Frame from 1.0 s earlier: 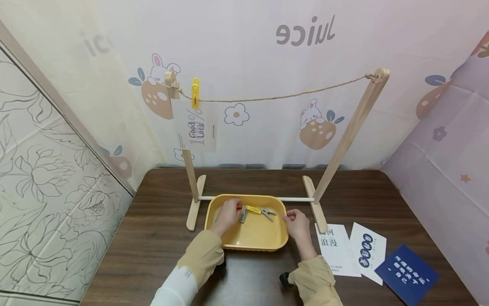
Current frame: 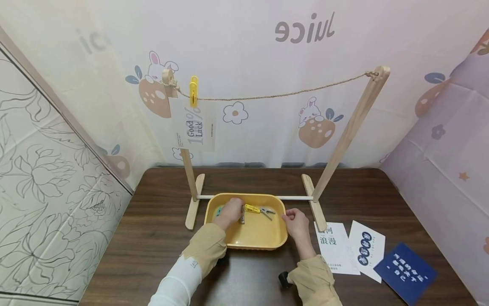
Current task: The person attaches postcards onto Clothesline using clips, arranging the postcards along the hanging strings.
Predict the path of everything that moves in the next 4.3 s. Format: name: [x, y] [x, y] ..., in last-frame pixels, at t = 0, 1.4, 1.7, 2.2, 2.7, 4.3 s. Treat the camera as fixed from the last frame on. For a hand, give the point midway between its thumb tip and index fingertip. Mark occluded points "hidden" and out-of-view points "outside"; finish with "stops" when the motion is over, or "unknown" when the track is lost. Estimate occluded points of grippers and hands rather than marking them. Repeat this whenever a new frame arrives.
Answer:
left hand: [249, 213] [249, 219] [249, 218] [247, 221] [250, 219] [251, 226]
right hand: [293, 216] [293, 216] [293, 216] [300, 217] [320, 225] unknown

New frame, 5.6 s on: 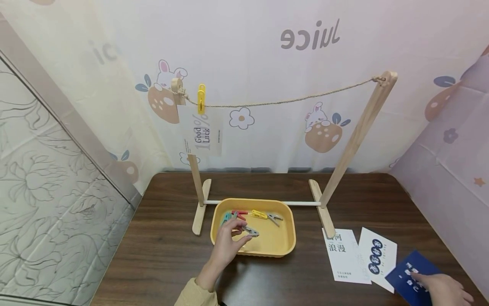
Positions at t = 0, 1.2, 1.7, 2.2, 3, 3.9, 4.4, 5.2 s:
dark blue postcard: [414, 279] [417, 278] hidden hidden [367, 233] [325, 205] [302, 193] [277, 173]
gray clothespin: [251, 232] [252, 232] [251, 232] [251, 232] [249, 226] [252, 209] [250, 194] [249, 168]
left hand: [257, 233] [257, 234] [257, 234] [256, 233] [255, 228] [260, 209] [258, 194] [258, 167]

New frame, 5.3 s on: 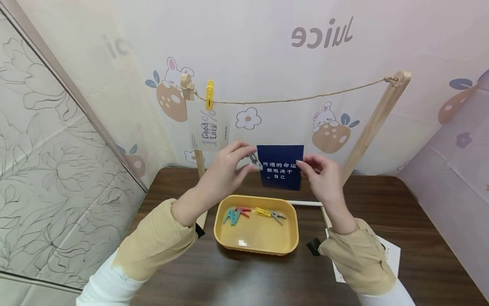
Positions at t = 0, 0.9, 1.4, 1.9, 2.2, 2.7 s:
dark blue postcard: [280, 167] [264, 147] [261, 140] [259, 135] [258, 134] [257, 131]
gray clothespin: [256, 162] [256, 119] [256, 103] [258, 89] stops
left hand: [265, 159] [269, 117] [268, 100] [271, 84] [271, 80] [270, 78]
right hand: [307, 162] [290, 141] [287, 134] [285, 128] [284, 127] [283, 124]

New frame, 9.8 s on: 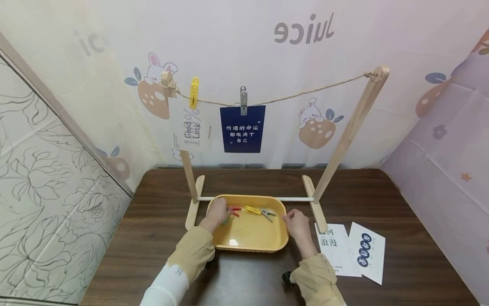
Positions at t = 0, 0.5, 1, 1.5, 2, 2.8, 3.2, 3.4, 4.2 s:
left hand: [237, 213] [237, 215] [237, 214] [237, 215] [237, 214] [243, 211] [246, 213] [248, 213] [250, 216]
right hand: [293, 219] [294, 219] [294, 219] [294, 219] [294, 220] [294, 219] [302, 220] [310, 224] [343, 238]

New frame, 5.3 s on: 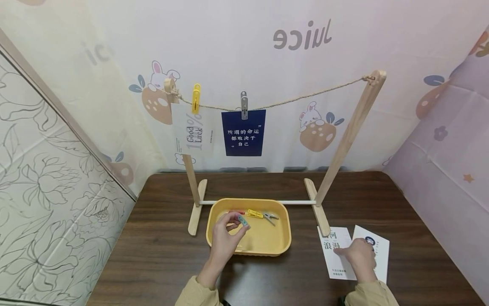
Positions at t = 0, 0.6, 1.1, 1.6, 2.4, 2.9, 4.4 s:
white postcard with large black Chinese characters: [341, 253] [341, 253] [340, 254] [340, 255] [347, 264] [351, 270] [316, 193]
teal clothespin: [242, 221] [242, 222] [242, 223] [241, 223] [245, 222] [249, 216] [275, 171]
left hand: [253, 224] [252, 225] [252, 225] [251, 225] [255, 224] [260, 219] [286, 172]

